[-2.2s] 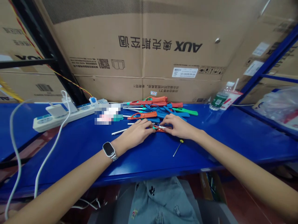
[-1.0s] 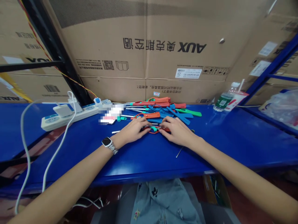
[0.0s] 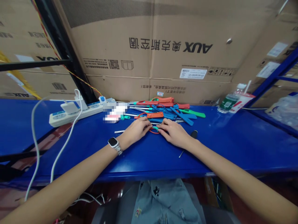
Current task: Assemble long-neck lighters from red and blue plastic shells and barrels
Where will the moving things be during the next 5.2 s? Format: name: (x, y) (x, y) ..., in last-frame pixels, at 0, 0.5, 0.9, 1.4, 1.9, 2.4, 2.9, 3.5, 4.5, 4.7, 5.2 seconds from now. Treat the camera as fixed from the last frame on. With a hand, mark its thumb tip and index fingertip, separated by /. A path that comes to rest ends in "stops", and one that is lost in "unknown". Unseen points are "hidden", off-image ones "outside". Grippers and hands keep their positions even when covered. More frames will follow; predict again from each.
red plastic shell half: (152, 115) (152, 115) (152, 115) (152, 115) (152, 115) (152, 115) (152, 115) (149, 114) (163, 125) (164, 124) (161, 127)
left hand: (151, 126)/(152, 128) (150, 127)/(152, 130) (152, 128)/(152, 129) (152, 131)/(151, 131) (147, 132)/(150, 130) (145, 131)/(147, 132) (145, 131)/(150, 130) (140, 109)/(146, 109) (157, 124)/(157, 124) (154, 121)/(153, 122) (144, 129)/(144, 127)
right hand: (158, 130)/(156, 129) (158, 129)/(156, 129) (157, 130)/(156, 129) (158, 130)/(156, 130) (157, 131)/(157, 131) (158, 131)/(157, 129) (159, 130)/(157, 129) (150, 116)/(148, 116) (160, 132)/(156, 124) (160, 131)/(157, 123) (160, 134)/(155, 127)

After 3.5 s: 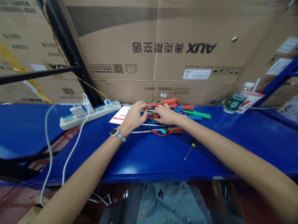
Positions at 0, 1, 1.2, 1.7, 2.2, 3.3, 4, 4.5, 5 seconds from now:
red plastic shell half: (154, 116) (167, 127) (168, 127) (166, 129) (165, 130) (168, 129) (167, 129) (166, 131) (164, 131)
left hand: (144, 112)/(150, 111) (162, 126)/(161, 126) (158, 123)/(157, 124) (148, 131)/(148, 129) (146, 133)/(146, 132) (154, 131)/(155, 130) (151, 131)/(151, 130) (147, 131)/(149, 130) (143, 131)/(144, 131)
right hand: (155, 118)/(152, 118) (165, 134)/(161, 126) (165, 133)/(162, 125) (164, 136)/(159, 129) (164, 137)/(158, 130) (165, 135)/(160, 130) (167, 134)/(165, 129) (165, 134)/(165, 132) (165, 135)/(164, 132)

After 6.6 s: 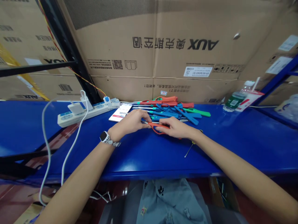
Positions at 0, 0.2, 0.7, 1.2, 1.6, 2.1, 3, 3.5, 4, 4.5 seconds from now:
red lighter body with metal barrel: (152, 125) (156, 119) (158, 112) (129, 114) (115, 116) (126, 118) (141, 123) (145, 122) (144, 123) (140, 123)
red plastic shell half: (162, 128) (168, 127) (163, 129) (119, 128) (103, 132) hidden hidden hidden hidden hidden
small green collar: hidden hidden hidden (135, 116) (129, 117) (141, 116) (173, 111) (162, 114) (150, 120) (144, 120)
left hand: (151, 126)/(150, 122) (146, 104)/(141, 104) (162, 101)/(163, 112) (138, 106)/(138, 113) (125, 111)/(123, 119) (133, 115)/(129, 124) (146, 123)/(140, 129) (150, 121)/(146, 126) (148, 125)/(151, 113) (143, 124)/(147, 111)
right hand: (156, 128)/(162, 132) (157, 123)/(165, 126) (155, 115)/(163, 122) (154, 109)/(158, 116) (134, 118)/(134, 118) (146, 110)/(149, 109) (171, 111)/(176, 111) (160, 111)/(161, 115) (150, 118)/(152, 119) (143, 120)/(151, 120)

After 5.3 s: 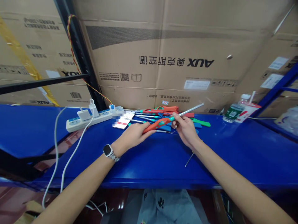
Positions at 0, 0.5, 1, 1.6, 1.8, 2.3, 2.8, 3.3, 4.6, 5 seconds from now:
red lighter body with metal barrel: (166, 121) (168, 116) (154, 141) (157, 141) (159, 140) (156, 141) stops
red plastic shell half: (156, 125) (172, 124) (164, 139) stops
small green collar: (172, 118) (165, 111) hidden hidden hidden hidden (149, 141) (149, 141) hidden hidden
black and yellow screwdriver: (193, 152) (193, 152) (193, 152) (186, 141) (183, 136) (170, 134) (172, 113) (169, 120) (182, 120) (181, 121)
left hand: (155, 131)/(149, 133) (143, 123)/(142, 137) (153, 133)/(146, 143) (168, 129)/(163, 133) (178, 137)/(177, 138) (173, 129)/(169, 133) (148, 108)/(148, 116) (152, 114)/(146, 123) (166, 132)/(163, 132) (163, 133)/(166, 127)
right hand: (171, 114)/(172, 120) (165, 125)/(162, 127) (162, 140)/(159, 134) (175, 128)/(181, 141) (191, 102)/(185, 124) (173, 128)/(164, 120) (163, 115)/(164, 124) (159, 120)/(160, 124) (179, 113)/(175, 121) (176, 116)/(172, 123)

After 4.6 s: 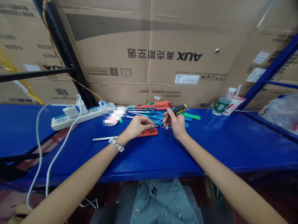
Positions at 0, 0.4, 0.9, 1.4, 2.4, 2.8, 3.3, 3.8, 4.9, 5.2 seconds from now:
black and yellow screwdriver: (171, 114) (170, 115) (169, 115) (171, 113) (171, 113) (171, 112) (169, 114) (171, 112) (163, 114) (160, 112)
left hand: (156, 126)/(154, 127) (153, 127)/(156, 121) (153, 127)/(155, 123) (155, 129)/(157, 127) (156, 132)/(154, 128) (156, 127)/(155, 129) (154, 128)/(152, 131) (157, 135)/(153, 128) (156, 135)/(152, 133) (155, 135)/(152, 132)
right hand: (167, 107)/(164, 115) (164, 110)/(161, 118) (162, 111)/(161, 118) (164, 108)/(162, 118) (163, 109)/(161, 118) (165, 108)/(162, 117) (161, 111)/(160, 120) (163, 109)/(163, 119) (155, 114)/(157, 120) (151, 113)/(155, 120)

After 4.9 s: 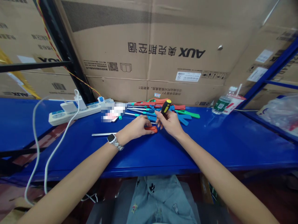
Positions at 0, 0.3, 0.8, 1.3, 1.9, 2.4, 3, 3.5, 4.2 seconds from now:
black and yellow screwdriver: (163, 111) (160, 109) (159, 107) (157, 107) (160, 110) (158, 109) (161, 109) stops
left hand: (155, 132)/(151, 131) (154, 132)/(151, 130) (160, 104)/(154, 98) (164, 96)/(163, 100) (170, 97)/(168, 96) (168, 96)/(166, 97) (169, 98)/(168, 101) (155, 121)/(153, 117) (154, 130)/(152, 129)
right hand: (155, 111)/(157, 117) (151, 110)/(155, 117) (149, 110)/(156, 117) (152, 113)/(155, 115) (151, 114)/(158, 114) (150, 114)/(158, 114) (151, 116)/(158, 113) (150, 113)/(156, 113) (149, 111)/(157, 111)

